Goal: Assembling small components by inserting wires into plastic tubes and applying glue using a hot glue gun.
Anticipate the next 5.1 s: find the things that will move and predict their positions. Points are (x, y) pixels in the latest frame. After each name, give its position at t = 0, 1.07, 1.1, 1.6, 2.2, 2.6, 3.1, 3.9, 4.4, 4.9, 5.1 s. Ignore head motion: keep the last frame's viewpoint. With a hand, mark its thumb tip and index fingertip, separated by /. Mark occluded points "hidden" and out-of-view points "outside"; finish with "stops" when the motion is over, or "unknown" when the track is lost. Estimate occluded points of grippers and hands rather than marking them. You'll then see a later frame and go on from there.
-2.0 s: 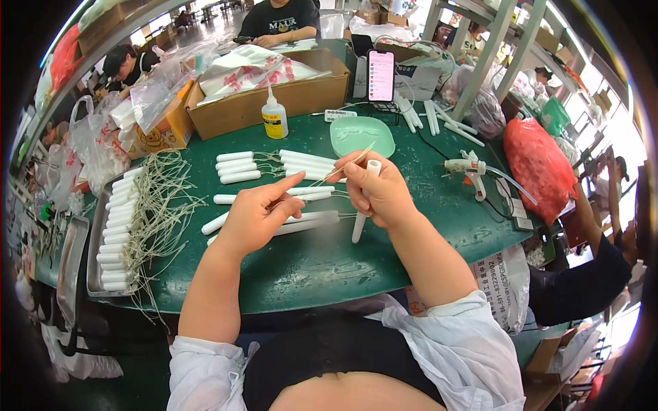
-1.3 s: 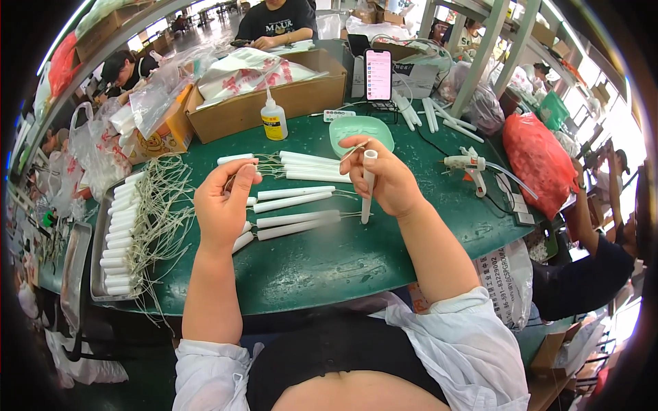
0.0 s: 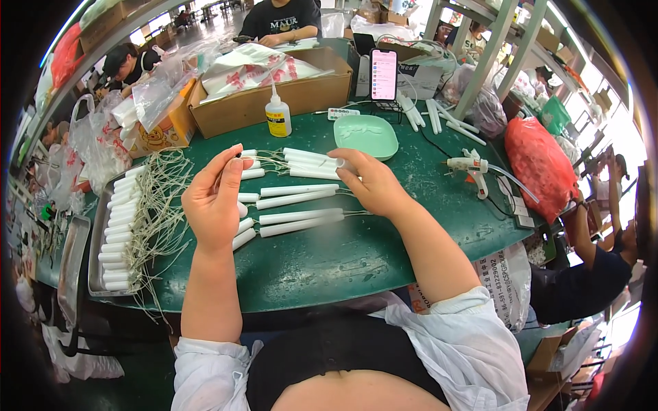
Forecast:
long white plastic tube: (343, 164) (349, 185) (349, 185) (353, 184) (351, 184) (349, 190) (294, 246) (295, 247) (282, 254) stops
hot glue gun: (469, 165) (469, 165) (469, 165) (469, 165) (469, 165) (469, 165) (469, 165) (469, 165) (469, 165) (456, 187) (423, 232)
short white cylinder with wire: (242, 210) hidden hidden hidden hidden hidden hidden (212, 277) (226, 272) stops
left hand: (233, 161)/(235, 145) (293, 181)/(295, 169) (297, 183)/(298, 171) (306, 195)/(308, 179) (305, 192)/(309, 178) (311, 206)/(314, 179) (258, 264)/(256, 247) (277, 260)/(284, 241) (348, 240)/(345, 236) (351, 236)/(349, 234) (350, 234)/(347, 234)
right hand: (341, 172)/(334, 155) (323, 192)/(325, 171) (322, 193)/(324, 172) (324, 195)/(323, 172) (327, 187)/(325, 177) (324, 197)/(324, 184) (364, 237)/(359, 233) (363, 234)/(358, 226) (452, 205)/(463, 183) (457, 205)/(461, 195) (423, 251)/(425, 235)

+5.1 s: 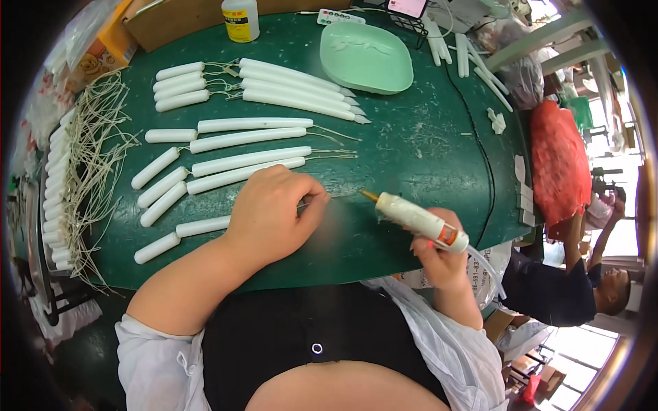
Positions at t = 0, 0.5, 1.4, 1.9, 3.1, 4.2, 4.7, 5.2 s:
long white plastic tube: (224, 222) (222, 221) (222, 224) (217, 225) (214, 223) (223, 224) (232, 216) (264, 198)
hot glue gun: (422, 221) (405, 215) (468, 177) (488, 143) stops
translucent flame-shaped tip: hidden hidden hidden hidden (352, 187) (334, 194) (340, 194) (353, 189)
left hand: (319, 200)/(315, 199) (319, 199)/(316, 199) (323, 199)/(320, 199) (314, 199)/(309, 197) (309, 193)/(308, 190) (317, 200)/(315, 196) (279, 209)/(280, 190) (307, 201)/(311, 183)
right hand: (414, 238)/(421, 215) (397, 235)/(401, 218) (462, 193)/(474, 179) (491, 202)/(494, 199) (359, 189)/(347, 177) (338, 191)/(330, 197) (338, 203)/(339, 191) (352, 197)/(359, 188)

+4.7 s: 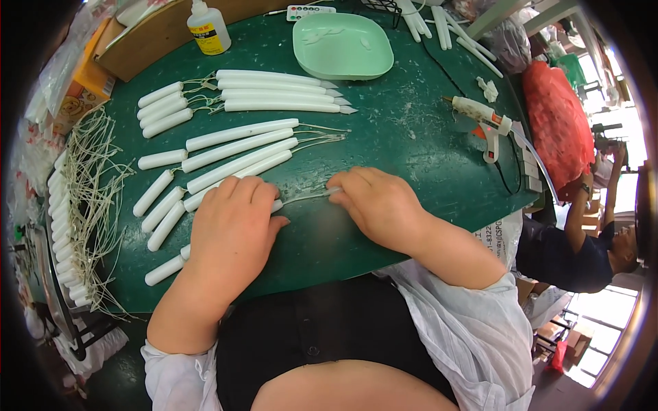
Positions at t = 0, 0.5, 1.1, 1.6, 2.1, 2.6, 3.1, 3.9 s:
long white plastic tube: (231, 228) (258, 206) (265, 211) (265, 208) (273, 212) (276, 215) (304, 219) (304, 219)
long white plastic tube: (239, 175) (239, 175) (239, 175) (239, 175) (239, 175) (239, 175) (239, 175) (223, 200)
hot glue gun: (481, 114) (481, 114) (481, 114) (481, 114) (481, 114) (481, 114) (477, 111) (408, 173)
short white cylinder with wire: (166, 270) (166, 270) (153, 262) (163, 255) stops
translucent flame-shaped tip: (335, 190) (347, 183) (343, 184) (344, 187) (344, 192) (344, 206) (343, 215) (343, 215)
left hand: (278, 213)/(276, 194) (304, 201)/(305, 183) (212, 238)/(214, 209) (297, 215)/(297, 186) (310, 210)/(309, 193) (317, 211)/(316, 195) (321, 162)/(317, 151) (319, 167)/(318, 165)
right hand: (337, 197)/(336, 185) (350, 189)/(356, 180) (349, 188)/(352, 182) (349, 193)/(351, 183) (347, 200)/(347, 188) (350, 209)/(350, 189) (476, 133)/(488, 122) (407, 194)/(408, 175)

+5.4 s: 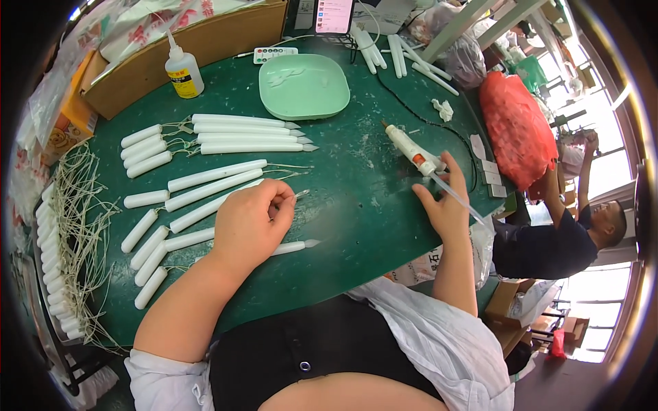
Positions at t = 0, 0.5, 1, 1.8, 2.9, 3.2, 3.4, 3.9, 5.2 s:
long white plastic tube: (208, 234) (208, 235) (208, 234) (206, 235) (208, 234) (207, 234) (207, 234) (208, 234) (242, 199)
hot glue gun: (413, 151) (416, 109) stops
translucent flame-shaped tip: hidden hidden hidden (303, 113) (317, 181) (314, 184) (316, 183) (302, 192) (314, 181)
left hand: (290, 203)/(285, 199) (291, 206)/(286, 204) (290, 205)/(286, 202) (287, 205)/(285, 202) (287, 202)/(283, 197) (288, 202)/(283, 197) (286, 202)/(284, 197) (287, 202)/(287, 199) (269, 202)/(271, 177)
right hand: (425, 183)/(446, 155) (433, 122)/(435, 117) (410, 154)/(414, 142) (308, 122)/(309, 107) (319, 185)/(317, 175) (317, 187)/(315, 177) (319, 186)/(317, 176) (312, 193)/(306, 185) (319, 185)/(318, 180)

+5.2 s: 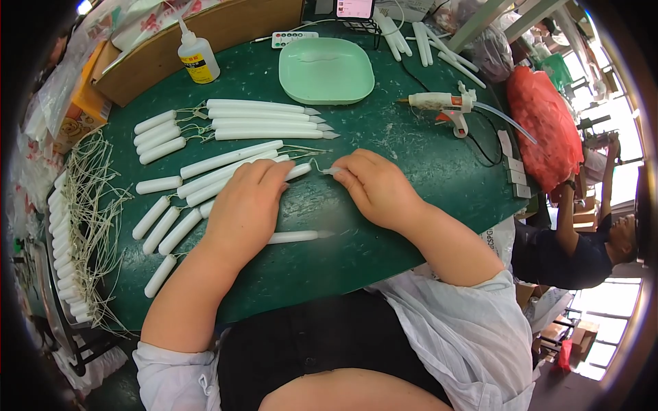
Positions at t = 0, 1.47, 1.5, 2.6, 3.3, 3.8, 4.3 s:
long white plastic tube: (255, 188) (268, 199) (268, 200) (275, 233) stops
long white plastic tube: (218, 187) (218, 187) (218, 187) (227, 191) (215, 207) stops
hot glue gun: (442, 102) (442, 102) (442, 102) (423, 94) (386, 172) (383, 169) (443, 118)
translucent flame-shaped tip: (332, 171) (332, 181) (331, 182) (330, 224) stops
left hand: (285, 191)/(287, 165) (299, 196)/(299, 183) (299, 197)/(299, 183) (306, 174)/(301, 164) (300, 172)/(297, 171) (301, 171)/(296, 171) (304, 178)/(296, 174)
right hand: (338, 175)/(338, 169) (334, 186)/(332, 177) (334, 189)/(331, 179) (430, 118)/(440, 105) (388, 190)/(388, 173) (384, 187)/(384, 176) (440, 139)/(449, 118)

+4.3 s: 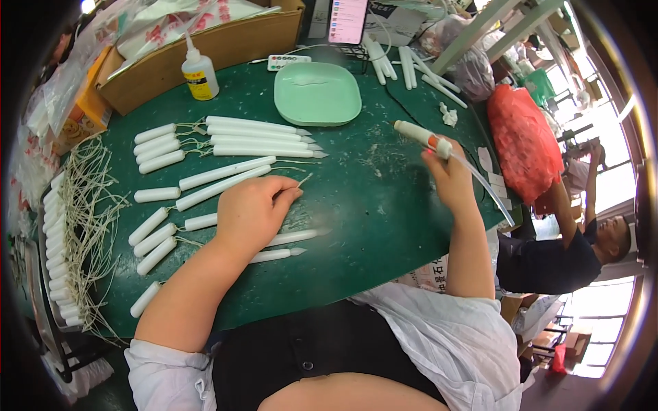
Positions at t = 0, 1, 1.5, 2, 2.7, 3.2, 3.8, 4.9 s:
long white plastic tube: (213, 220) (213, 222) (206, 221) (206, 221) (211, 218) (207, 222) (245, 201) (250, 206)
translucent flame-shaped tip: hidden hidden (323, 178) (317, 180) (306, 189) (303, 188) (308, 184) (307, 197)
left hand: (296, 194)/(288, 189) (290, 198)/(288, 195) (285, 196)/(283, 192) (284, 199)/(282, 193) (289, 197)/(289, 192) (290, 207)/(282, 190) (276, 196)/(270, 187) (285, 207)/(283, 199)
right hand: (423, 157)/(431, 138) (325, 85)/(319, 76) (320, 183)/(320, 168) (315, 190)/(309, 176) (310, 192)/(309, 189) (312, 190)/(311, 190) (316, 187)/(315, 183) (311, 207)/(311, 196)

